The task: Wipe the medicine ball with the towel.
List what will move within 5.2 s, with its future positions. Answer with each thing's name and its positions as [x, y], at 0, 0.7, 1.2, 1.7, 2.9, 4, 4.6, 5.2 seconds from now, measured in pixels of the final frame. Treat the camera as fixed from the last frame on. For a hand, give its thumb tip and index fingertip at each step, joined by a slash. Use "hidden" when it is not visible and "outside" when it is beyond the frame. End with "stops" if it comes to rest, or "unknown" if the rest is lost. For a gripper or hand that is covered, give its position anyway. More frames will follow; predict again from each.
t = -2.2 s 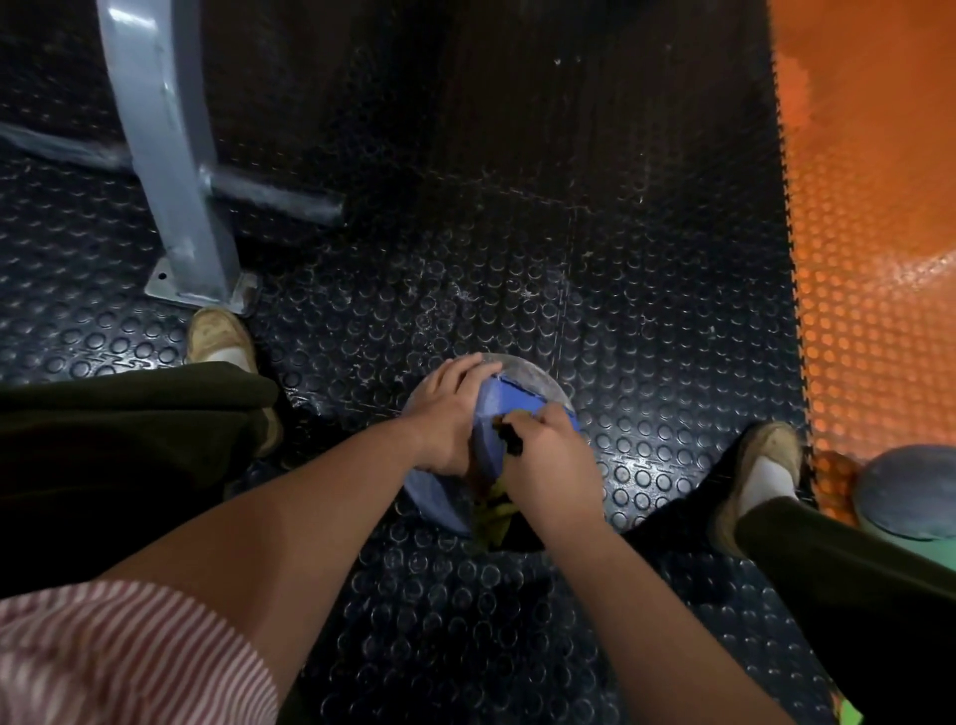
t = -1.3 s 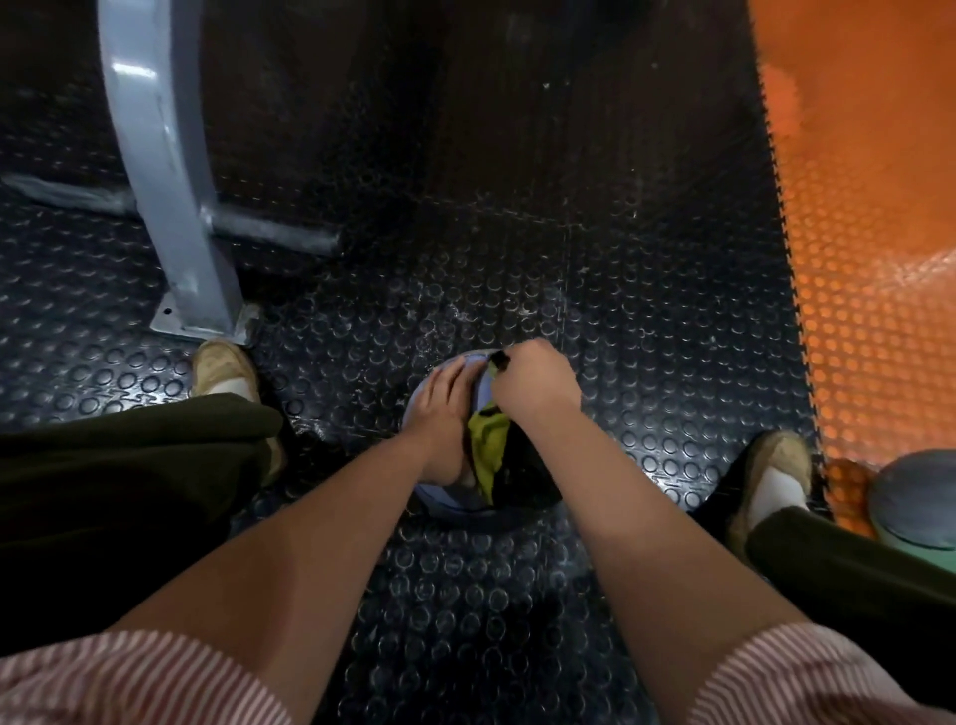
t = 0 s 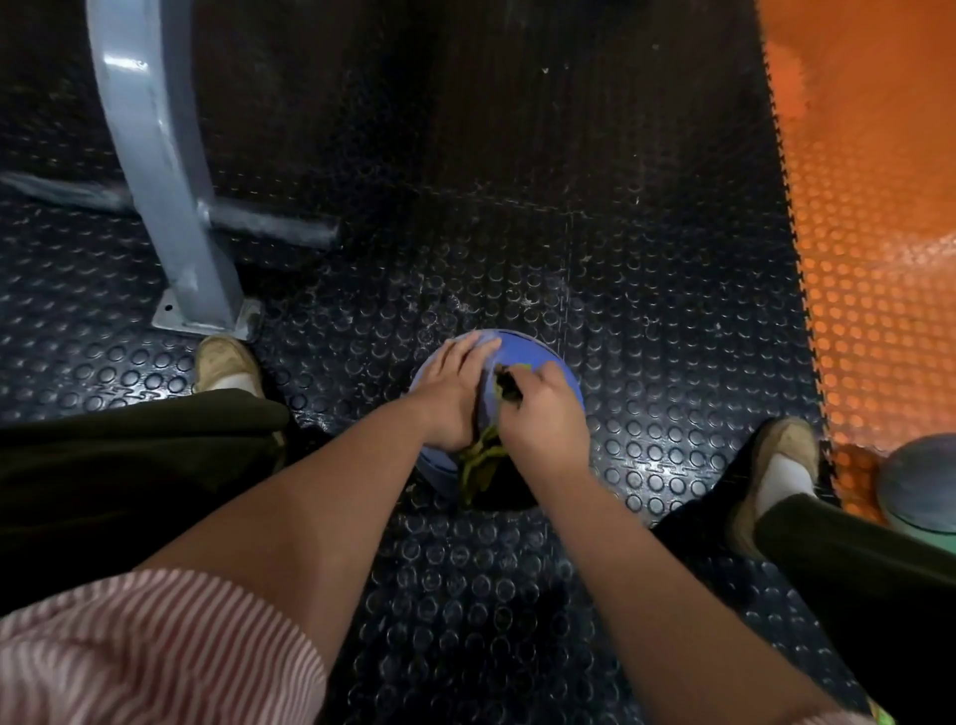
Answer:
blue and grey medicine ball: [497, 416] [498, 406] [501, 408] [501, 440] [500, 471] [498, 470] [511, 473] [510, 469]
yellow-green and black towel: [493, 456] [495, 480] [507, 496] [535, 474] [532, 492] [511, 502] [539, 531] [528, 538]
left hand: [475, 430]/[492, 332] [487, 449]/[491, 320] [489, 458]/[494, 321] [508, 500]/[502, 377] [517, 505]/[472, 388] [493, 494]/[470, 386] [521, 496]/[501, 386] [501, 508]/[491, 389]
right hand: [518, 390]/[509, 373] [516, 479]/[500, 445] [536, 503]/[520, 472] [555, 422]/[546, 391] [539, 417]/[515, 391] [525, 445]/[498, 416] [552, 480]/[535, 445] [534, 494]/[522, 463]

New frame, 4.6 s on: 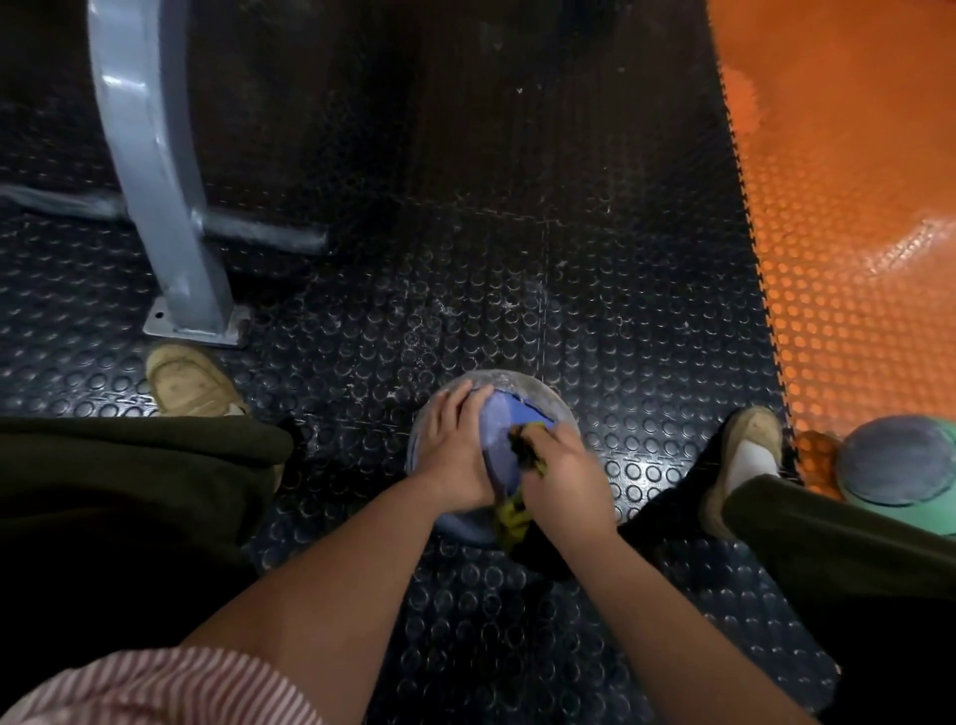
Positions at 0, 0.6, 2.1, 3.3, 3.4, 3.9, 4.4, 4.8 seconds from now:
blue and grey medicine ball: [494, 457] [494, 454] [486, 435] [484, 431] [484, 428] [488, 428] [489, 425] [487, 420]
yellow-green and black towel: [521, 508] [511, 515] [514, 443] [510, 422] [510, 439] [518, 422] [513, 430] [495, 493]
left hand: [505, 479]/[484, 377] [486, 491]/[474, 380] [492, 440]/[470, 352] [508, 482]/[464, 365] [501, 463]/[466, 356] [512, 474]/[472, 357] [501, 464]/[473, 353] [469, 458]/[465, 352]
right hand: [533, 460]/[516, 429] [516, 474]/[505, 447] [515, 379]/[496, 371] [503, 359]/[485, 365] [512, 380]/[489, 366] [511, 357]/[496, 358] [513, 359]/[495, 352] [504, 453]/[487, 425]

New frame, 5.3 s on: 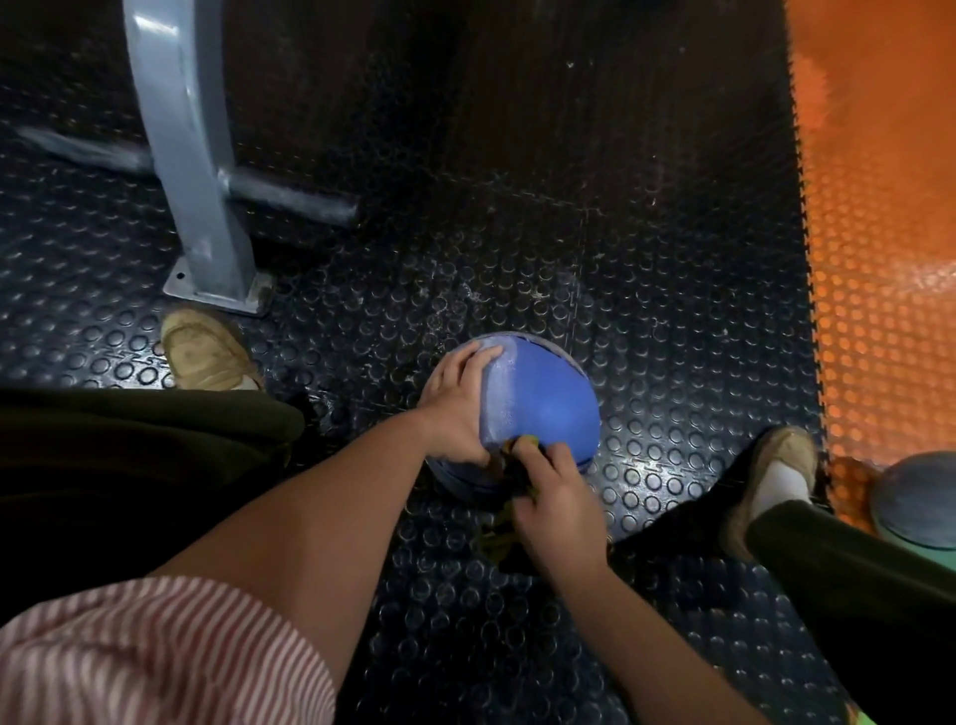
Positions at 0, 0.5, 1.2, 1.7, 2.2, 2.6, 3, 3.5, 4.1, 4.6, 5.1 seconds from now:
blue and grey medicine ball: [511, 419] [515, 415] [529, 401] [529, 400] [529, 396] [529, 397] [530, 396] [529, 400] [527, 403] [539, 448] [520, 467]
yellow-green and black towel: [503, 516] [520, 486] [549, 467] [553, 437] [547, 447] [541, 469] [526, 499] [512, 532] [525, 565] [572, 467] [557, 493]
left hand: [486, 456]/[497, 344] [499, 447]/[503, 338] [533, 437]/[522, 331] [541, 449]/[522, 338] [521, 444]/[513, 329] [520, 440]/[508, 332] [511, 431]/[510, 332] [509, 450]/[511, 340] [522, 471]/[502, 342] [539, 481]/[505, 403] [498, 441]/[484, 404]
right hand: [524, 499]/[506, 454] [538, 449]/[522, 408] [567, 430]/[547, 393] [576, 375]/[563, 346] [573, 392]/[566, 358] [564, 427]/[550, 388] [545, 459]/[528, 422] [532, 512]/[513, 470] [554, 516]/[550, 469] [590, 412]/[572, 380] [571, 468]/[573, 424]

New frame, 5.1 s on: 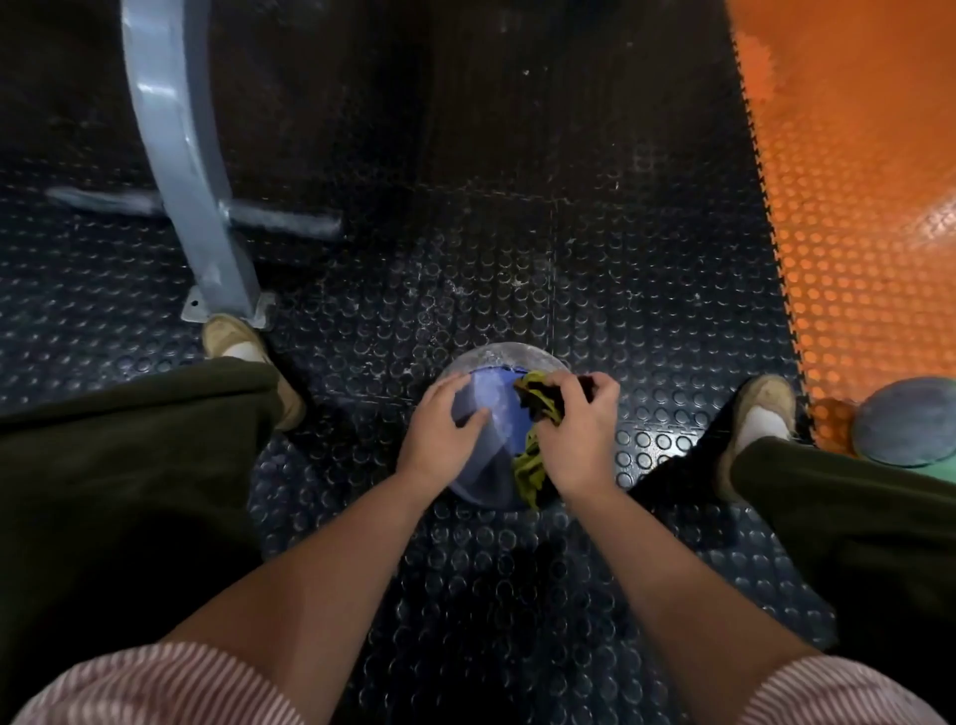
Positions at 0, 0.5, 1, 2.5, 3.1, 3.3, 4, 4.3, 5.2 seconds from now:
blue and grey medicine ball: [505, 425] [506, 423] [508, 421] [507, 415] [510, 417] [506, 419] [508, 414] [514, 398] [513, 394]
yellow-green and black towel: [538, 441] [537, 425] [531, 444] [526, 443] [525, 463] [519, 432] [535, 427] [542, 428] [533, 387]
left hand: [482, 402]/[468, 374] [502, 410]/[465, 369] [499, 411]/[474, 363] [493, 405]/[476, 359] [501, 404]/[481, 357] [475, 410]/[475, 358] [498, 393]/[474, 350] [503, 355]/[482, 324] [510, 420]/[481, 333]
right hand: [548, 418]/[546, 379] [539, 373]/[532, 344] [536, 383]/[531, 372] [539, 387]/[519, 372] [539, 404]/[520, 399] [522, 359]/[515, 353] [541, 362]/[520, 347] [560, 389]/[538, 363] [536, 323]/[520, 322]

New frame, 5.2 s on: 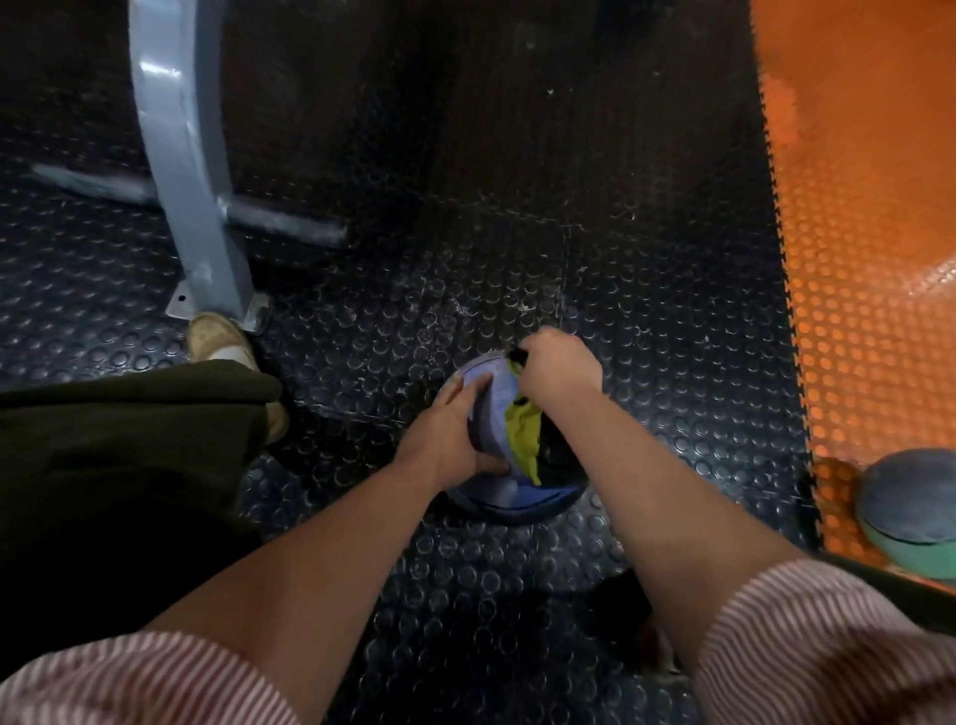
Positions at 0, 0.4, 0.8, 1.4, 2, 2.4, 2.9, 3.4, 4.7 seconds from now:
blue and grey medicine ball: [514, 437] [513, 434] [512, 434] [514, 434] [517, 432] [520, 431] [518, 425] [520, 422] [524, 418]
yellow-green and black towel: [536, 431] [518, 484] [532, 416] [549, 422] [520, 495] [500, 497] [496, 481] [499, 458] [496, 561]
left hand: [509, 465]/[486, 366] [480, 449]/[483, 362] [504, 461]/[483, 365] [499, 461]/[489, 363] [495, 454]/[493, 361] [493, 446]/[489, 364] [491, 438]/[480, 358] [480, 428]/[486, 354] [508, 425]/[487, 352]
right hand: [545, 364]/[528, 359] [539, 432]/[518, 401] [534, 349]/[529, 340] [549, 354]/[529, 339] [551, 440]/[524, 418] [530, 505]/[516, 457] [513, 476]/[510, 435] [529, 417]/[525, 389] [506, 570]/[517, 538]

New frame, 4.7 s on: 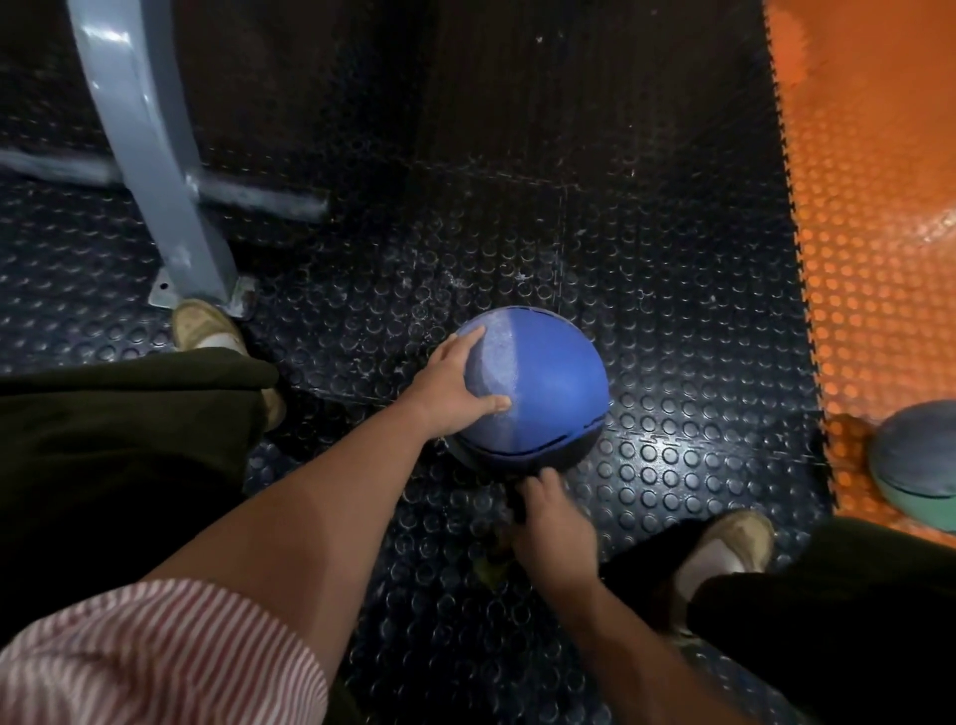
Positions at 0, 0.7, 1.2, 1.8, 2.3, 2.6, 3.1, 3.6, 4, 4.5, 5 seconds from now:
blue and grey medicine ball: [524, 392] [524, 401] [524, 402] [566, 412] [567, 418] [513, 411] [499, 401] [489, 410] [488, 418] [485, 423] [487, 414]
yellow-green and black towel: [502, 538] [515, 517] [563, 433] [645, 464] [651, 478] [586, 463] [568, 407] [546, 409] [543, 400] [544, 421] [547, 417]
left hand: [508, 399]/[482, 324] [504, 412]/[489, 328] [511, 410]/[492, 334] [481, 339]/[495, 376] [502, 347]/[531, 378] [448, 322]/[472, 359] [486, 321]/[473, 331] [475, 350]/[465, 339] [479, 375]/[466, 360] [475, 381]/[468, 364] [471, 369]/[468, 355]
right hand: [513, 546]/[522, 514] [536, 538]/[518, 487] [571, 381]/[567, 358] [657, 366]/[647, 401] [642, 377]/[627, 408] [608, 370]/[601, 402] [560, 353]/[568, 350] [534, 345]/[539, 336] [510, 333]/[509, 332] [527, 351]/[510, 333] [537, 351]/[510, 328]

